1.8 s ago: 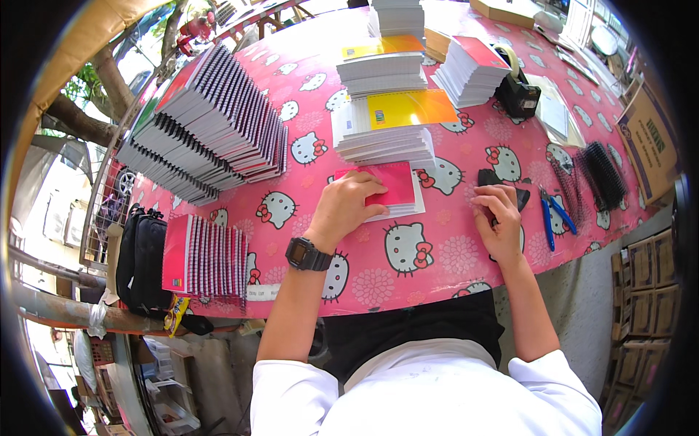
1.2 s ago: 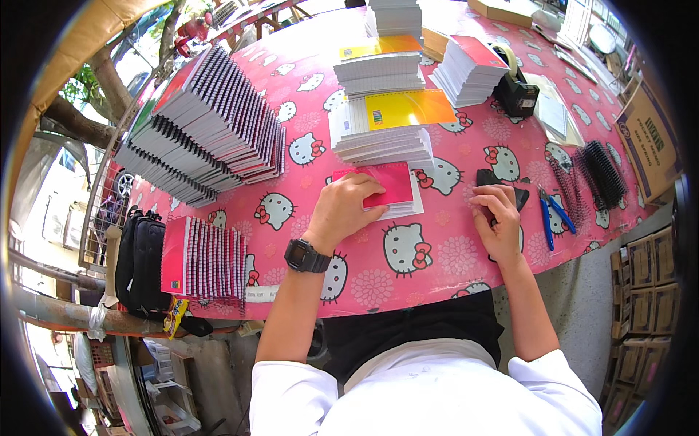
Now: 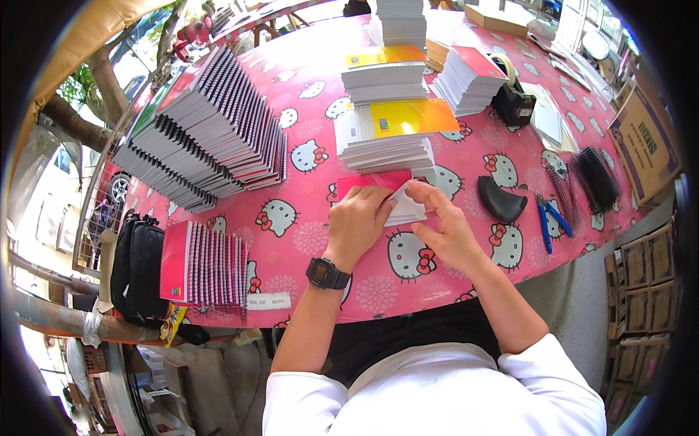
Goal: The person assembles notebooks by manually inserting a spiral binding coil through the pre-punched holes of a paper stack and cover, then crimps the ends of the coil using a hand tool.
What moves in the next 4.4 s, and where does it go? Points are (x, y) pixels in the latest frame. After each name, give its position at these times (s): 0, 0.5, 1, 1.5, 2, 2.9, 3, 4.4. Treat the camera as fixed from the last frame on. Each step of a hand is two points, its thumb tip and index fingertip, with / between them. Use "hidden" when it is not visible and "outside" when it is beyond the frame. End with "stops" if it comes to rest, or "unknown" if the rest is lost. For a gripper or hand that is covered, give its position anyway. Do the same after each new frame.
pink-covered notebook: (377, 186) (378, 186) (376, 189) (378, 191) (377, 199) (376, 271) (377, 269) (405, 260)
left hand: (392, 204)/(388, 194) (390, 200)/(385, 192) (396, 212)/(387, 196) (395, 206)/(390, 191) (373, 228)/(381, 211) (395, 273)/(395, 257) (395, 273)/(397, 256) (405, 266)/(414, 254)
right hand: (417, 226)/(414, 183) (415, 231)/(415, 190) (410, 227)/(407, 189) (418, 199)/(422, 175) (408, 194)/(397, 190) (396, 251)/(399, 254) (395, 252)/(398, 255) (449, 255)/(440, 244)

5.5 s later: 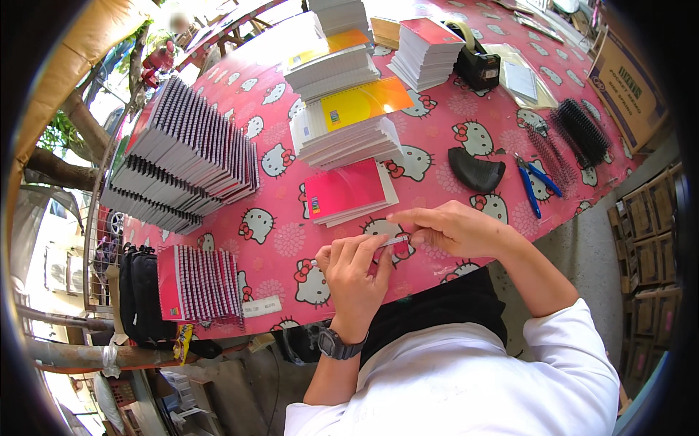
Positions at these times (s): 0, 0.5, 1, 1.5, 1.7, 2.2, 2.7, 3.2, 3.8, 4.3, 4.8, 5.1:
pink-covered notebook: (374, 246) (362, 258) (359, 255) (361, 258) (376, 267) (377, 274) (360, 275) (381, 281) (386, 280) (390, 278) (383, 288) (378, 297)
black rubber pad: (475, 171) (473, 171) (450, 176) (443, 182) (438, 248) (422, 277) (402, 272) (376, 271) (394, 234) (471, 180) stops
thin spiral binding coil: (408, 234) (436, 240) (425, 256) (427, 263) (426, 271) (396, 277) (368, 272) (384, 275) (385, 271) (391, 254) (387, 267) (382, 275)
left hand: (388, 250)/(382, 238) (413, 252)/(401, 238) (407, 250)/(398, 239) (413, 263)/(397, 248) (397, 276)/(383, 264) (401, 276)/(381, 245) (377, 273)/(329, 245) (378, 275)/(352, 262) (373, 276)/(353, 265) (378, 264)/(373, 246) (372, 273)/(367, 267) (368, 280)/(363, 275)
right hand: (422, 243)/(393, 219) (481, 176)/(489, 150) (454, 193)/(459, 166) (445, 193)/(446, 172) (458, 256)/(428, 246) (446, 277)/(416, 270) (413, 272)/(395, 262) (392, 275)/(379, 264) (404, 247)/(398, 223) (387, 270)/(385, 246) (370, 286)/(378, 263) (365, 297)/(372, 270)

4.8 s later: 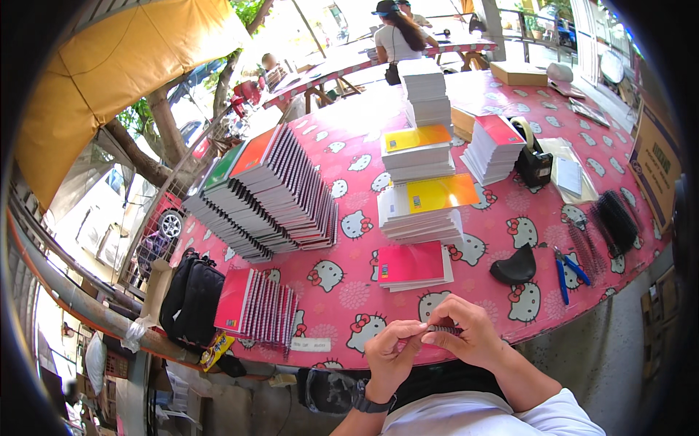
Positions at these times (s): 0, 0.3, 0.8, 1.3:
left hand: (423, 332)/(421, 326) (419, 337)/(416, 331) (412, 341)/(410, 335) (412, 343)/(413, 337)
right hand: (422, 340)/(431, 323) (416, 347)/(426, 328) (414, 350)/(419, 331) (416, 349)/(418, 331)

